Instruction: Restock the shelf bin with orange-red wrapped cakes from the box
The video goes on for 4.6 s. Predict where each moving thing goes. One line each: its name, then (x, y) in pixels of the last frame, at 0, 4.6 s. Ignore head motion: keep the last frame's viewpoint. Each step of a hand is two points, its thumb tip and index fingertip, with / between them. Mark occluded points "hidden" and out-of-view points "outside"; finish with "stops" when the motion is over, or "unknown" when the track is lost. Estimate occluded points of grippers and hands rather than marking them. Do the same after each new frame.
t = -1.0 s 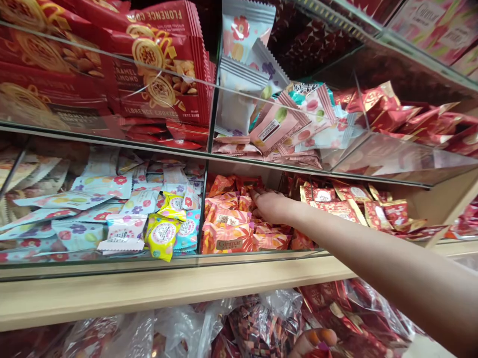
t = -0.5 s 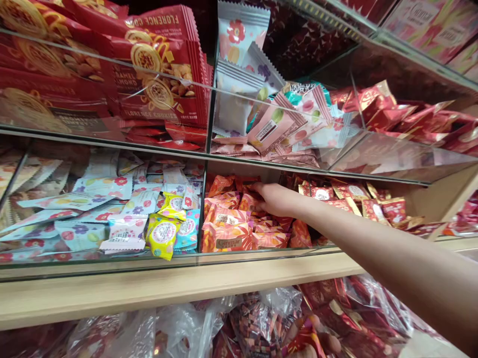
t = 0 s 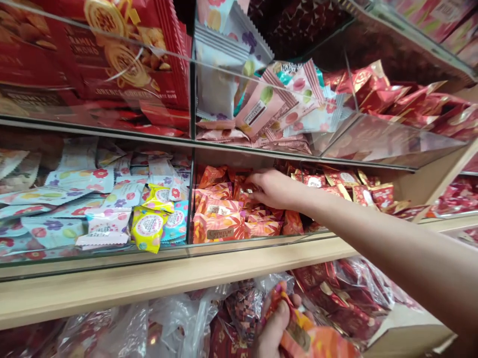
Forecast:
handful of orange-red wrapped cakes: (310, 333) (307, 323)
orange-red wrapped cake: (245, 192) (255, 204)
left hand: (281, 296)/(278, 292) (300, 321)/(281, 284)
right hand: (251, 192)/(248, 186) (256, 212)/(251, 184)

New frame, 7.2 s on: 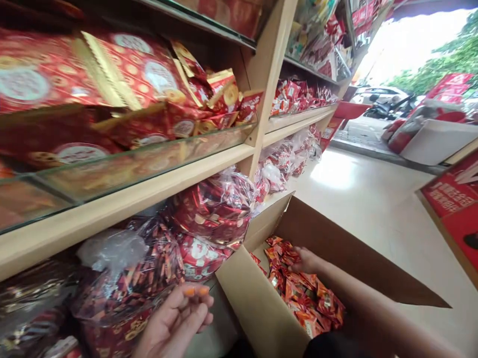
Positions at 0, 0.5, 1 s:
bunch of orange-red wrapped cakes: (288, 257) (305, 277) (308, 289)
right hand: (290, 270)/(289, 252) (286, 300)/(279, 286) (305, 271)/(306, 273)

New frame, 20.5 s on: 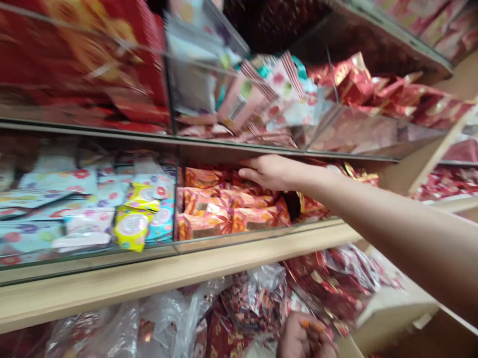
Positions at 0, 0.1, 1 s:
right hand: (239, 174)/(236, 171) (250, 183)/(246, 181) (360, 208)/(351, 199)

